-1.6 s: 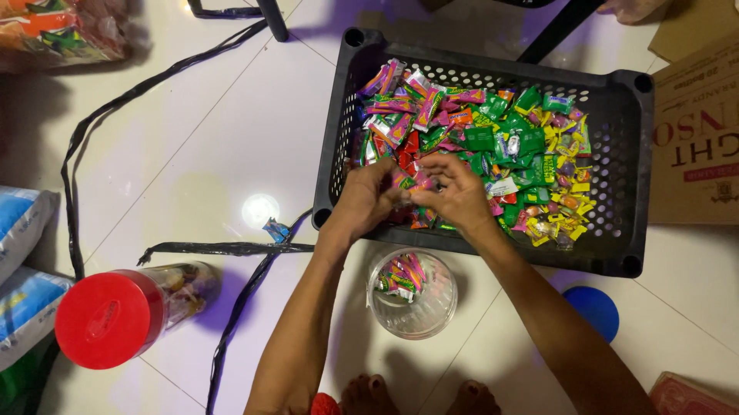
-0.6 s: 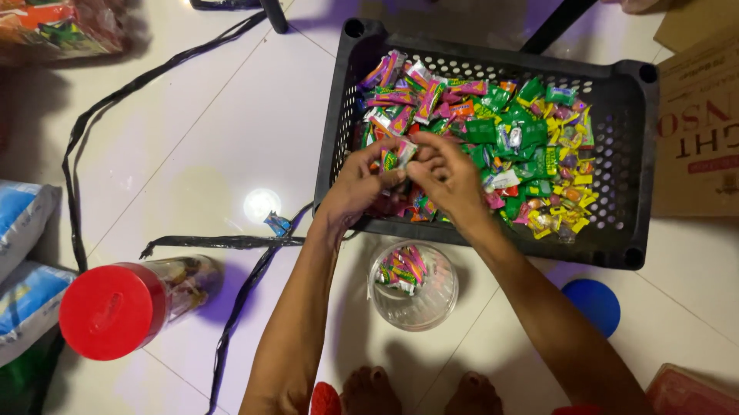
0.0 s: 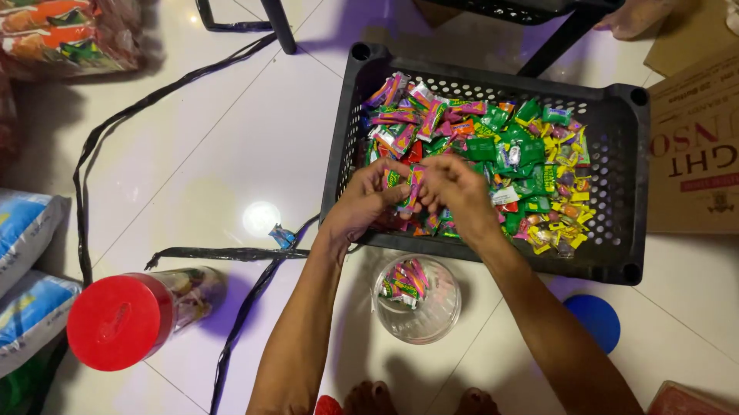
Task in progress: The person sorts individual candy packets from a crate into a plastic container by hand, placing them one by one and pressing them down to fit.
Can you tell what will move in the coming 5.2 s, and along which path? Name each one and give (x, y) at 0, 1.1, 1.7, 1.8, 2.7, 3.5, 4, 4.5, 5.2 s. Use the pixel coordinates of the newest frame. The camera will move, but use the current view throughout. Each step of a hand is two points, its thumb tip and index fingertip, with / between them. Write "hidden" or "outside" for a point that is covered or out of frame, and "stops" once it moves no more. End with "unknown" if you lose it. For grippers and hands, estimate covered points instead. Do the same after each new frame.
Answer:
pink and green candy packets: (406, 187) (414, 181) (419, 202) (430, 231) (397, 285) hidden hidden hidden hidden
pink and green candy packets: hidden hidden hidden hidden hidden (397, 213) (411, 197) (403, 176) (412, 182)
left hand: (410, 187)/(411, 174) (399, 167)/(409, 153) (380, 196)/(388, 168) (344, 195)/(349, 173) (378, 214)/(378, 211) (384, 229)/(389, 222) (408, 199)/(413, 189) (408, 187)/(412, 178) (407, 185)/(412, 175)
right hand: (438, 172)/(428, 167) (405, 179)/(406, 170) (434, 207)/(433, 194) (453, 229)/(461, 215) (412, 301)/(410, 284) (425, 208)/(422, 200) (422, 203)/(420, 181) (416, 183)/(418, 173) (435, 168)/(430, 163)

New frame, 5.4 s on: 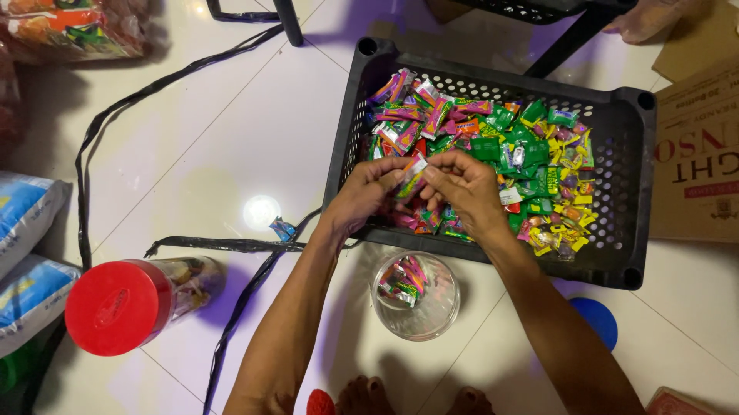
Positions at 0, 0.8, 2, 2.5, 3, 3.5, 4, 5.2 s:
clear plastic jar: (415, 295) (415, 295) (415, 295) (410, 296) (396, 281) (379, 315) stops
pink and green candy packets: (410, 179) (413, 172) (436, 257) (407, 284) hidden hidden hidden hidden
left hand: (407, 172)/(420, 164) (403, 161)/(411, 161) (356, 191)/(359, 182) (411, 281)/(409, 257) (378, 261)/(377, 256) (358, 173)/(363, 157) (381, 156)/(385, 135) (412, 176)/(413, 152)
right hand: (432, 174)/(427, 166) (430, 170)/(425, 142) (456, 252)/(452, 228) (421, 280)/(415, 265) (426, 210)/(428, 202) (411, 191)/(402, 164) (417, 166)/(419, 152) (425, 165)/(425, 155)

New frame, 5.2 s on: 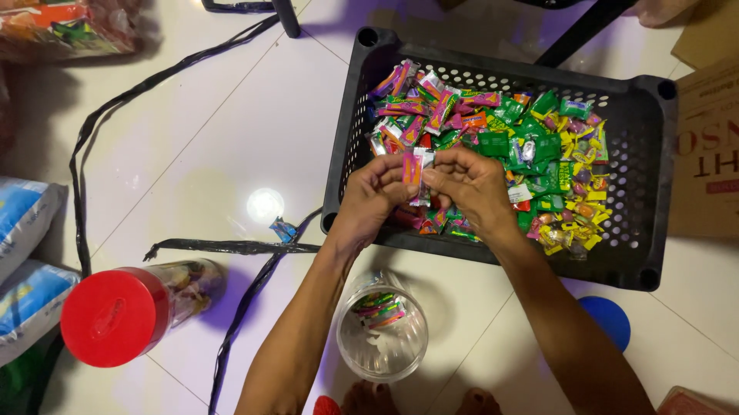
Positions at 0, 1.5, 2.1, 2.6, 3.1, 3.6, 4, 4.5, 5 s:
clear plastic jar: (382, 330) (396, 325) (413, 317) (415, 303) stops
pink and white candy packets: (417, 174) (395, 310) hidden hidden hidden hidden hidden hidden hidden
pink and white candy packet: hidden hidden hidden hidden hidden (389, 175) (369, 170) (354, 167) (401, 192)
pink and green candy packet: hidden hidden hidden hidden hidden (428, 169) (422, 167) (429, 177) (410, 196)
left hand: (416, 187)/(417, 160) (379, 295)/(384, 280) (399, 280)/(396, 273) (369, 175)/(368, 179) (375, 179)/(370, 182) (362, 188)/(371, 161) (357, 176)/(363, 159) (349, 162)/(361, 145) (401, 199)/(409, 169)
right hand: (430, 174)/(429, 162) (398, 337)/(392, 314) (425, 244)/(427, 237) (413, 168)/(409, 158) (385, 169)/(381, 151) (424, 175)/(423, 161) (419, 178)/(418, 173) (425, 185)/(424, 166) (413, 179)/(411, 165)

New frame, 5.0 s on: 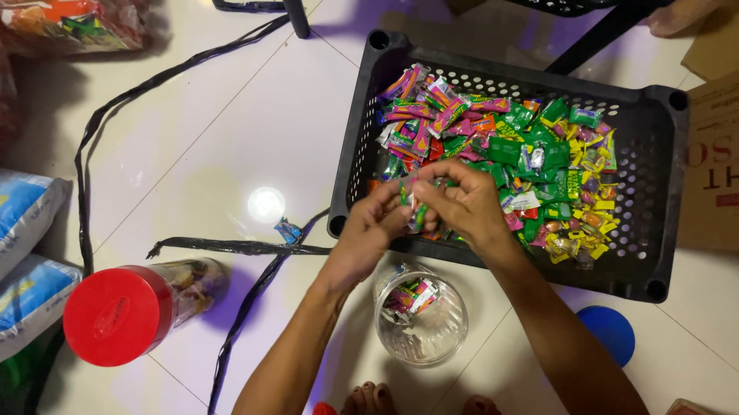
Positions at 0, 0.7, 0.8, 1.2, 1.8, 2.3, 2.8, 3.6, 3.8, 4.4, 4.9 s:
pink and white candy packet: (410, 203) (417, 209) (419, 214) (429, 304) hidden hidden hidden hidden hidden hidden hidden
pink and green candy packet: (419, 207) (430, 209) (435, 212) (442, 296) hidden hidden hidden hidden hidden hidden hidden
pink and white candy packet: hidden hidden hidden hidden hidden hidden (407, 197) (402, 203) (403, 203) (411, 205) (430, 208)
pink and green candy packet: hidden hidden hidden hidden hidden hidden hidden (473, 222) (483, 213) (473, 201) (443, 221)
left hand: (410, 210)/(419, 181) (421, 228)/(423, 207) (424, 237)/(425, 211) (422, 316)/(418, 289) (381, 259)/(390, 244) (402, 191)/(400, 180) (404, 199)/(408, 189) (404, 192)/(406, 176) (403, 192)/(405, 179) (408, 185)/(413, 178) (433, 206)/(433, 181)
right hand: (422, 191)/(421, 176) (436, 208)/(425, 187) (438, 219)/(429, 191) (439, 306)/(441, 291) (451, 283)/(452, 274) (538, 195)/(535, 194) (483, 217)/(481, 203) (473, 220)/(480, 212) (487, 210)/(491, 199) (489, 206)/(488, 180) (453, 214)/(446, 202)

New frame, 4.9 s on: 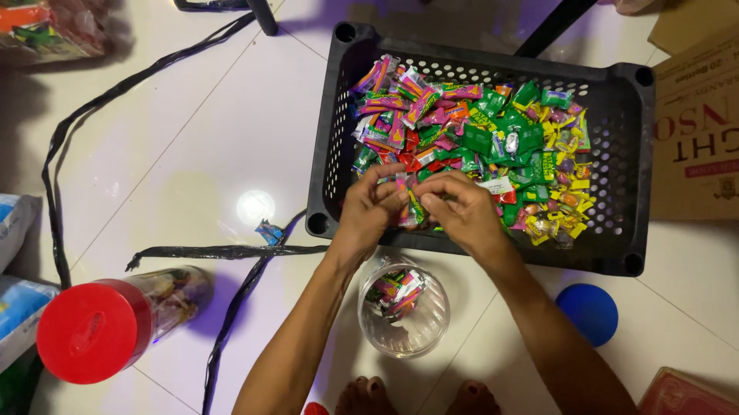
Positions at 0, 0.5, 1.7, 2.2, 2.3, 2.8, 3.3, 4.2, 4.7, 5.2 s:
green and pink candy packet: hidden hidden hidden hidden hidden hidden (423, 177) (424, 176) (429, 190) (438, 202)
pink and green candy packet: hidden hidden hidden hidden hidden hidden (475, 187) (446, 185) (447, 204) (440, 214)
left hand: (406, 194)/(404, 169) (412, 198)/(408, 178) (403, 334)/(403, 323) (397, 226)/(414, 218) (414, 218)/(436, 209) (406, 215)/(409, 199) (414, 190)/(411, 187) (421, 190)/(430, 170) (434, 211)/(444, 188) (425, 213)/(438, 190)
right hand: (426, 200)/(419, 189) (432, 199)/(423, 180) (420, 328)/(418, 313) (481, 216)/(477, 204) (465, 212)/(456, 203) (453, 214)/(450, 198) (469, 196)/(473, 170) (450, 183)/(452, 162) (454, 198)/(455, 184) (458, 202)/(447, 186)

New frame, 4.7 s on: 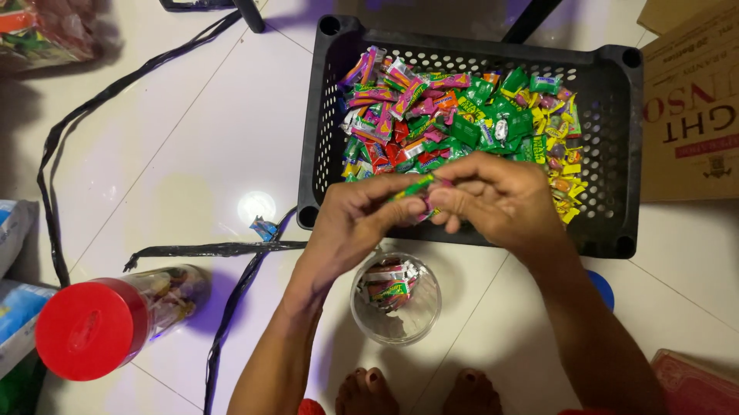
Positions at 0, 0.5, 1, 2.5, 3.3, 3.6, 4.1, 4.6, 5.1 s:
green and pink candy packet: (413, 188) (423, 199) (404, 275) hidden hidden hidden hidden hidden hidden
pink and green candy packet: (432, 201) (425, 212) (395, 279) hidden hidden hidden hidden hidden hidden
pink candy packet with white ends: hidden hidden hidden (513, 166) (464, 169) (439, 179) (433, 172) (433, 167) (440, 160)
left hand: (419, 209)/(428, 185) (409, 210)/(423, 187) (406, 299)/(398, 264) (406, 198)/(425, 164) (363, 155)/(372, 135) (351, 176)/(366, 160) (391, 230)/(419, 211) unknown
right hand: (439, 195)/(439, 180) (442, 198)/(430, 183) (417, 281)/(403, 264) (523, 166)/(520, 156) (443, 169)/(448, 147) (429, 176)/(430, 156) (431, 172)/(421, 152) (433, 176)/(430, 157) (434, 165)/(431, 165)

